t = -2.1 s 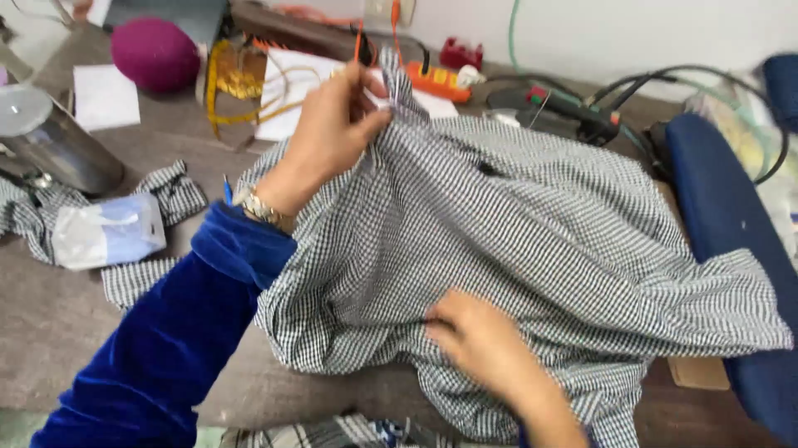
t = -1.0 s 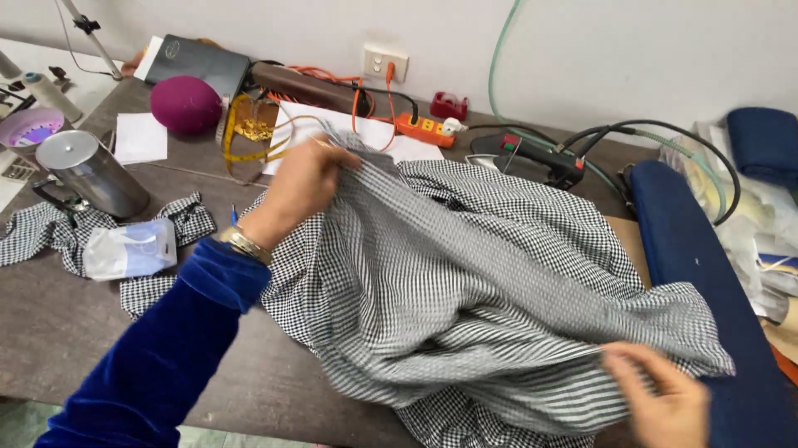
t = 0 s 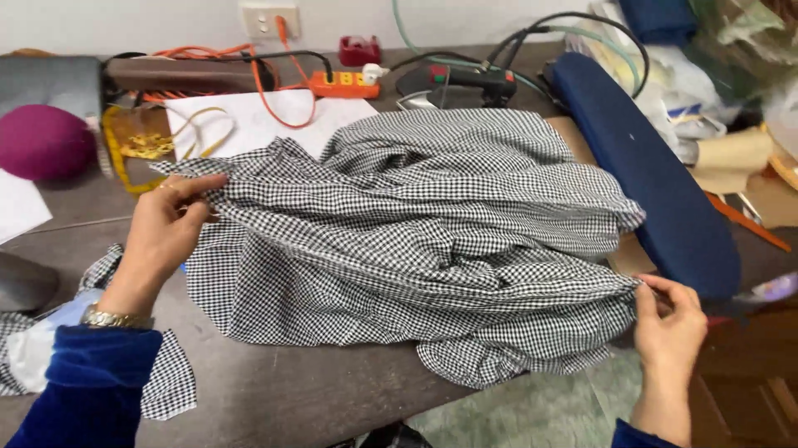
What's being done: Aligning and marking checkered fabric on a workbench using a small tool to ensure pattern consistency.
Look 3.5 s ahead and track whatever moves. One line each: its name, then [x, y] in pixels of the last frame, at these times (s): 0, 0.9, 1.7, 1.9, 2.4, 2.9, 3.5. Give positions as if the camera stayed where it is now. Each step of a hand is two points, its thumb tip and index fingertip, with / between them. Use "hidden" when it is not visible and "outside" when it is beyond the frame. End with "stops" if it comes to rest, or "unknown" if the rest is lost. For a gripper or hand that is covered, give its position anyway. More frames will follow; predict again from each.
large black-and-white checkered garment: [424, 243] [466, 161] [458, 244] [457, 239] [441, 238] [425, 230] [399, 240]
left hand: [198, 207]/[226, 178] [160, 135]/[158, 130] [227, 227]/[229, 220] [231, 232]/[232, 225] [232, 241]/[237, 231] [253, 287]/[261, 277] [265, 290]/[212, 286]
right hand: [645, 289]/[642, 277] outside [681, 211]/[678, 204] [677, 203]/[669, 191] [480, 208]/[482, 204] [519, 302]/[513, 304] [486, 191]/[482, 191]

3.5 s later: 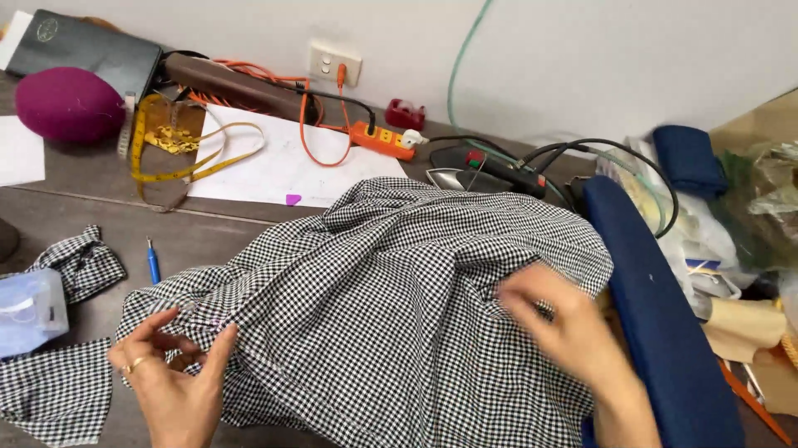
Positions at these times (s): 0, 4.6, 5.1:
large black-and-white checkered garment: [393, 317] [410, 333] [401, 339]
right hand: [503, 299]/[499, 297] [612, 288]/[626, 288] [650, 238]/[640, 228]

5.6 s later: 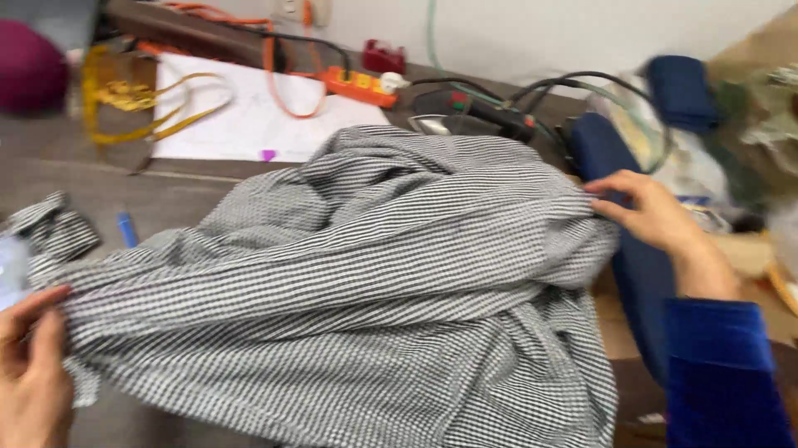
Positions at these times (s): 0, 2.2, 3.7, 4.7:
large black-and-white checkered garment: [374, 292] [388, 276] [387, 282] [381, 279]
left hand: [53, 314]/[62, 292] [72, 289]/[89, 293] [123, 281]/[120, 317] [123, 280]/[125, 316]
right hand: [595, 206]/[585, 191] [652, 190]/[645, 198] [609, 194]/[606, 203] [611, 191]/[610, 201]

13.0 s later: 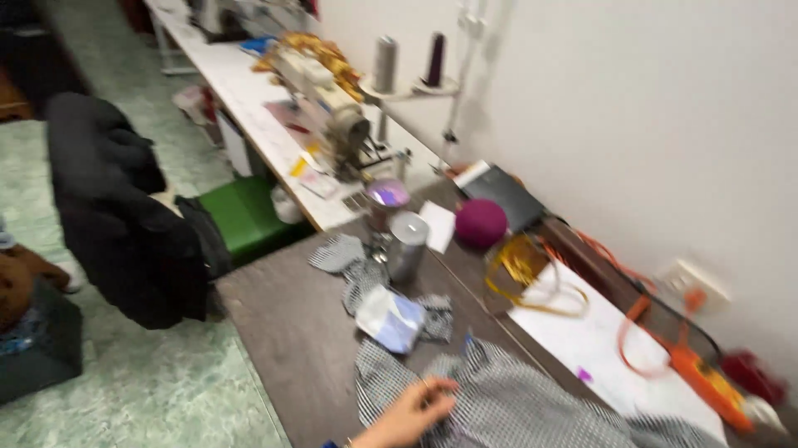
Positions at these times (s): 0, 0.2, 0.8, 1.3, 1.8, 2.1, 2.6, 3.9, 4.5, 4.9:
large black-and-white checkered garment: [530, 411] [530, 411] [530, 411] [530, 411] [530, 411] [530, 411] [530, 411] outside outside outside
small blue seam ripper: [469, 339] [469, 339] [469, 339] [469, 339] [473, 295] [500, 302] outside [521, 439] outside outside
left hand: [452, 400]/[458, 391] [432, 391]/[444, 384] [325, 322]/[333, 321] [341, 303]/[350, 304] [363, 302]/[372, 305] [435, 342]/[440, 337] [502, 420]/[498, 411] [469, 403]/[464, 390] [496, 421]/[489, 381] [497, 424]/[489, 405]

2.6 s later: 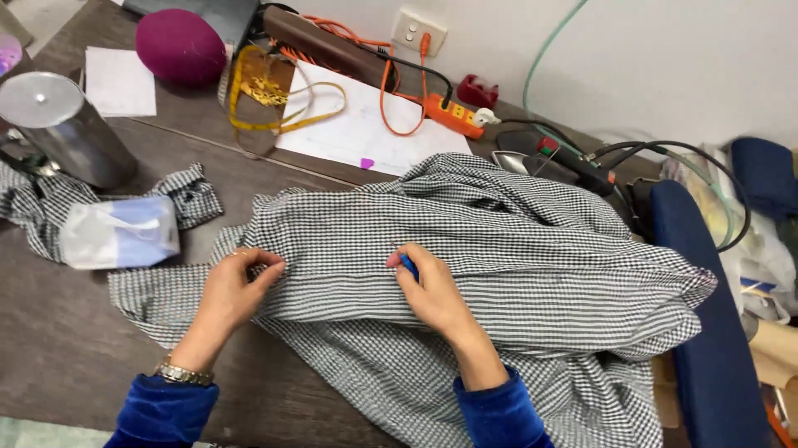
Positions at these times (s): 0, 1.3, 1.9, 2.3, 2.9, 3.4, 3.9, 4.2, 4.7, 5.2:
large black-and-white checkered garment: [499, 286] [465, 278] [466, 281] [465, 282] [466, 284] [466, 284] [465, 283] stops
small blue seam ripper: [408, 264] [311, 273] [342, 260] [343, 260] [352, 267] [365, 260] [360, 261] [317, 254] [302, 250] [317, 260]
left hand: [283, 269]/[280, 264] [236, 277]/[231, 267] [259, 277]/[249, 245] [262, 278]/[253, 267] [247, 257]/[253, 232] [244, 263]/[245, 237] [232, 243]/[250, 230] [232, 246]/[251, 230] [239, 254]/[242, 235] [258, 274]/[248, 266]
right hand: [400, 268]/[388, 261] [302, 280]/[302, 276] [314, 258]/[307, 253] [315, 255]/[308, 254] [321, 264]/[317, 261] [336, 255]/[330, 255] [328, 256]/[325, 255] [281, 255]/[275, 248] [269, 248]/[267, 249] [279, 254]/[271, 247]

